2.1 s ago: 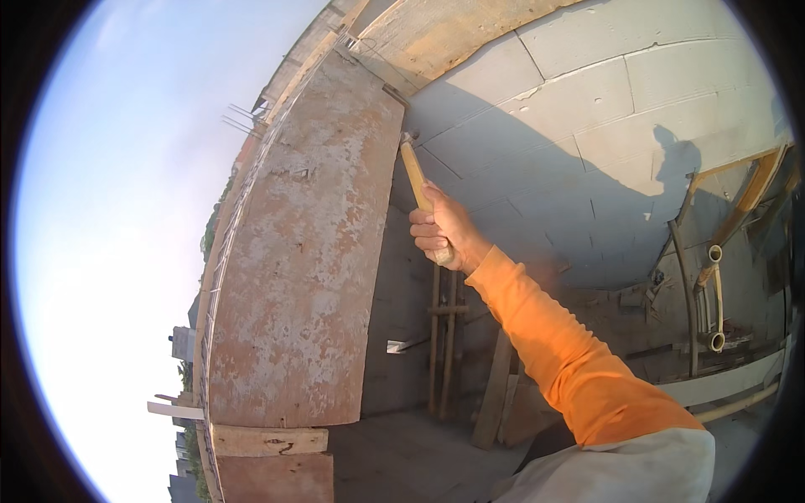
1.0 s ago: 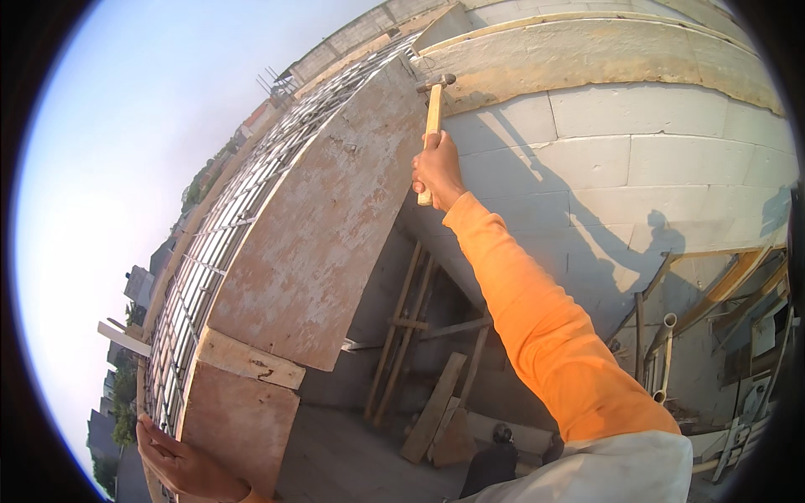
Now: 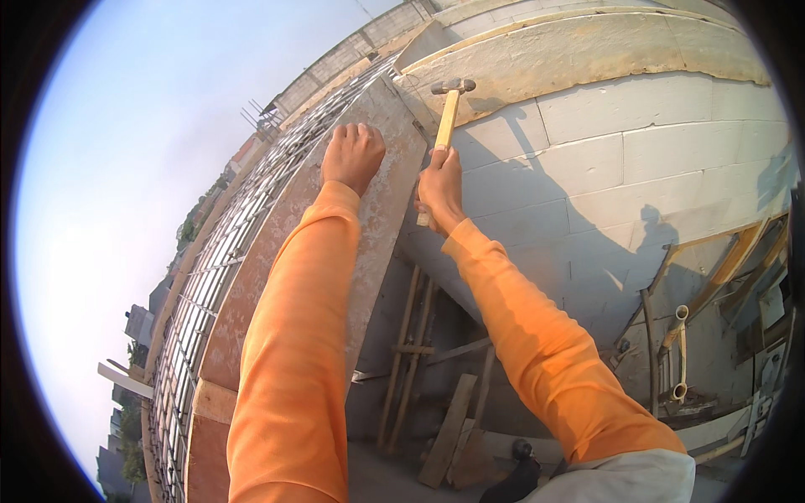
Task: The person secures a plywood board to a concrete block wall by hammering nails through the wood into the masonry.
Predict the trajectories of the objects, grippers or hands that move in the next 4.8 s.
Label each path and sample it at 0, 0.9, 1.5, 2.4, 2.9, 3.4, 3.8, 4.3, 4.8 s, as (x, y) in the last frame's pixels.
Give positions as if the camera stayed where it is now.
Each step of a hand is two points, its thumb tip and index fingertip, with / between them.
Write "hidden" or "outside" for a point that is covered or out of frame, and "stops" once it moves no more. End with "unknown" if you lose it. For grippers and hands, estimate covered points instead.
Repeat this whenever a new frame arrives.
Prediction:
ball-peen hammer with wooden handle: (443, 141) (417, 157) (415, 158) (455, 203) (465, 208) (454, 169) (448, 160) (433, 146) (434, 144)
left hand: (362, 146)/(362, 145) (372, 162)/(370, 162) (377, 157)/(374, 159) (387, 104)/(387, 102) (395, 108)/(392, 104) (388, 116)/(385, 112) stops
right hand: (437, 148)/(429, 158) (417, 163)/(412, 178) (415, 169)/(412, 185) (454, 211)/(446, 224) (465, 219)/(458, 229) (456, 185)/(461, 178) (448, 177)/(452, 171) (433, 160)/(437, 154) (433, 159)/(437, 151)

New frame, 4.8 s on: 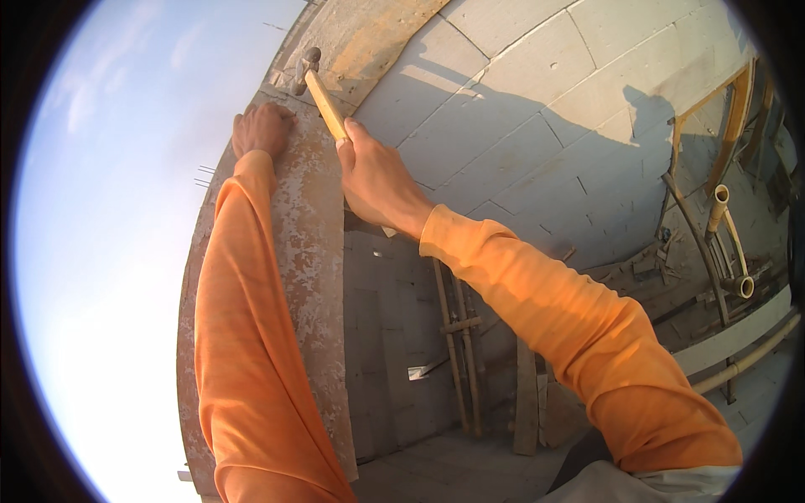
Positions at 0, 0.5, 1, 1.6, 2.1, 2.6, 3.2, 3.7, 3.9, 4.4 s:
ball-peen hammer with wooden handle: (337, 128) (337, 132) (338, 128) (342, 133) (357, 132) (345, 111) (342, 126) (342, 135) (370, 79) (347, 123)
left hand: (289, 119)/(289, 119) (289, 122)/(289, 120) (290, 123)/(289, 123) (292, 122)/(290, 122) (286, 159)/(241, 143) (288, 175)/(244, 165) stops
right hand: (340, 147)/(349, 133) (342, 143)/(352, 130) (345, 143)/(357, 131) (350, 144)/(357, 131) (363, 149)/(371, 135) (344, 125)/(355, 110) (345, 128)/(357, 120) (349, 149)/(358, 150) (366, 97)/(377, 82) (348, 130)/(361, 122)

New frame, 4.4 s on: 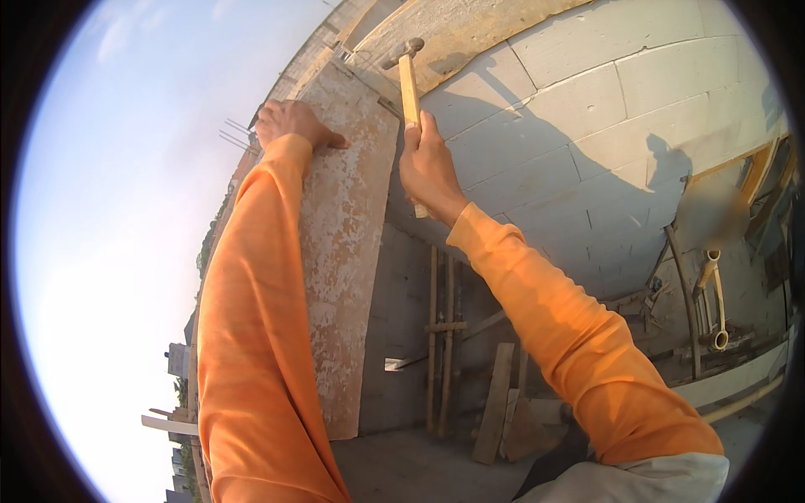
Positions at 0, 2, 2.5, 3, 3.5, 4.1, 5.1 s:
ball-peen hammer with wooden handle: (413, 116) (398, 134) (413, 125) (402, 124) (402, 133) (626, 185) (559, 306)
left hand: (342, 145)/(299, 124) (343, 146)/(298, 124) (342, 149)/(298, 128) (345, 144)/(297, 121) (353, 144)/(307, 119) (384, 37)/(399, 85) (523, 334)/(569, 343)
right hand: (416, 122)/(423, 117) (399, 143)/(403, 146) (415, 135)/(419, 133) (401, 139)/(408, 130) (405, 143)/(402, 139) (598, 246)/(612, 243) (554, 372)/(566, 356)

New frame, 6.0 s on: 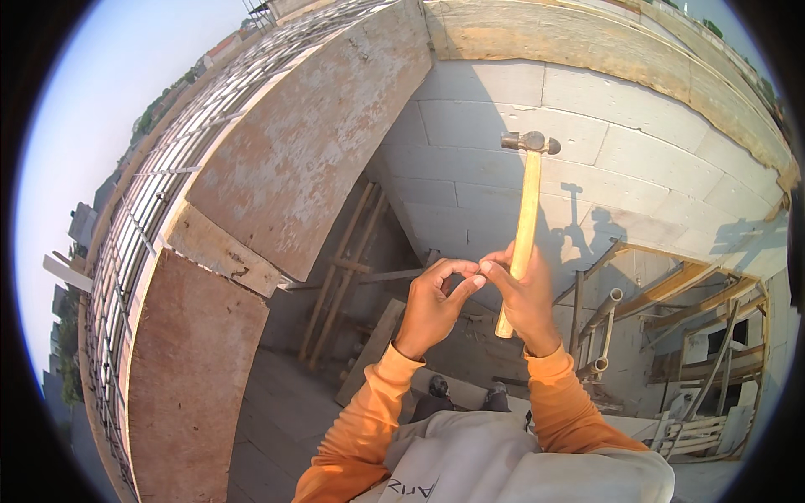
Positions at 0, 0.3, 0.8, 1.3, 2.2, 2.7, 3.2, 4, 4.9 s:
ball-peen hammer with wooden handle: (527, 221) (546, 232) (548, 236) (539, 241) (514, 244) (461, 177) (432, 131) (438, 116) (437, 123)
small metal nail: hidden (458, 262) (441, 262) (438, 245) hidden hidden hidden (386, 69) (385, 69)
left hand: (477, 277)/(474, 269) (459, 270)/(459, 268) (443, 274)/(442, 268) (439, 254)/(435, 250) (395, 85)/(395, 87) (386, 52)/(387, 48) (369, 64)/(370, 60) stops
right hand: (489, 263)/(503, 252) (534, 257)/(534, 254) (560, 285)/(554, 263) (561, 299)/(547, 270) (490, 264)/(489, 272) (447, 197)/(438, 217) (426, 159)/(430, 147) (433, 142)/(440, 128) (436, 144)/(441, 131)

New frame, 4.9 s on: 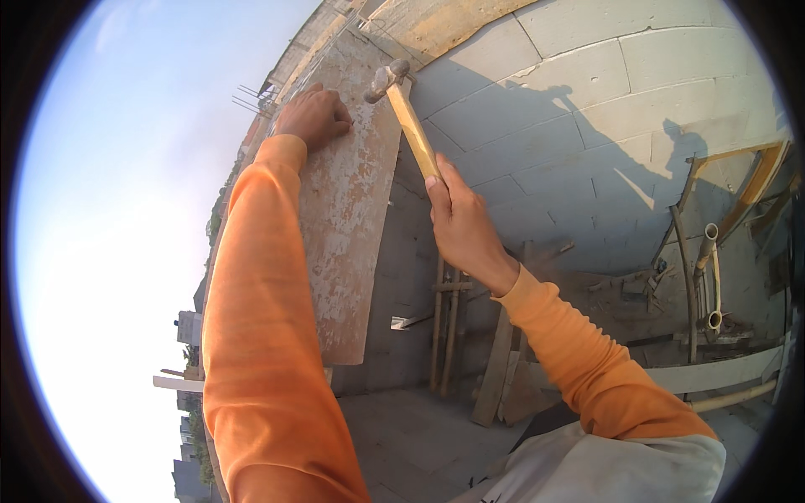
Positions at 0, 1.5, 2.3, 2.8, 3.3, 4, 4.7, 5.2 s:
ball-peen hammer with wooden handle: (424, 156) (438, 165) (436, 180) (417, 167) (430, 156) (433, 142) (481, 108) (432, 150)
left hand: (342, 126)/(340, 123) (343, 122)/(341, 104) (326, 157)/(289, 128) (326, 159)/(287, 131) (323, 158)/(289, 132) (323, 155)/(288, 128) (325, 159)/(289, 135) (323, 158)/(286, 134)
right hand: (432, 181)/(437, 159) (442, 185)/(447, 169) (441, 205)/(446, 184) (429, 177)/(434, 155) (437, 170)/(436, 156) (435, 157)/(435, 134) (466, 144)/(463, 123) (433, 179)/(435, 158)

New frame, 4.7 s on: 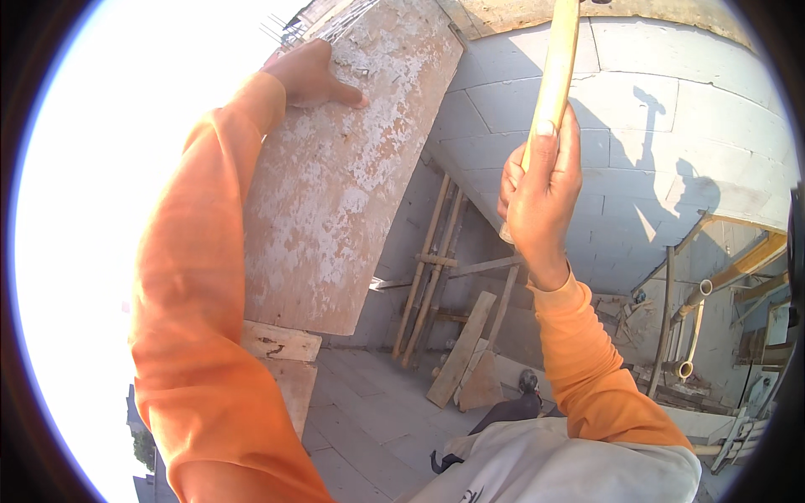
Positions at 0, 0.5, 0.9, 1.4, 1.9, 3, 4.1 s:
ball-peen hammer with wooden handle: (552, 101) (482, 125) (491, 121) (460, 138) (489, 125) (546, 111) (443, 148)
right hand: (528, 132)/(524, 109) (478, 156)/(480, 134) (483, 154)/(490, 131) (467, 162)/(467, 143) (488, 160)/(485, 138) (536, 145)/(531, 121) (443, 174)/(445, 156)

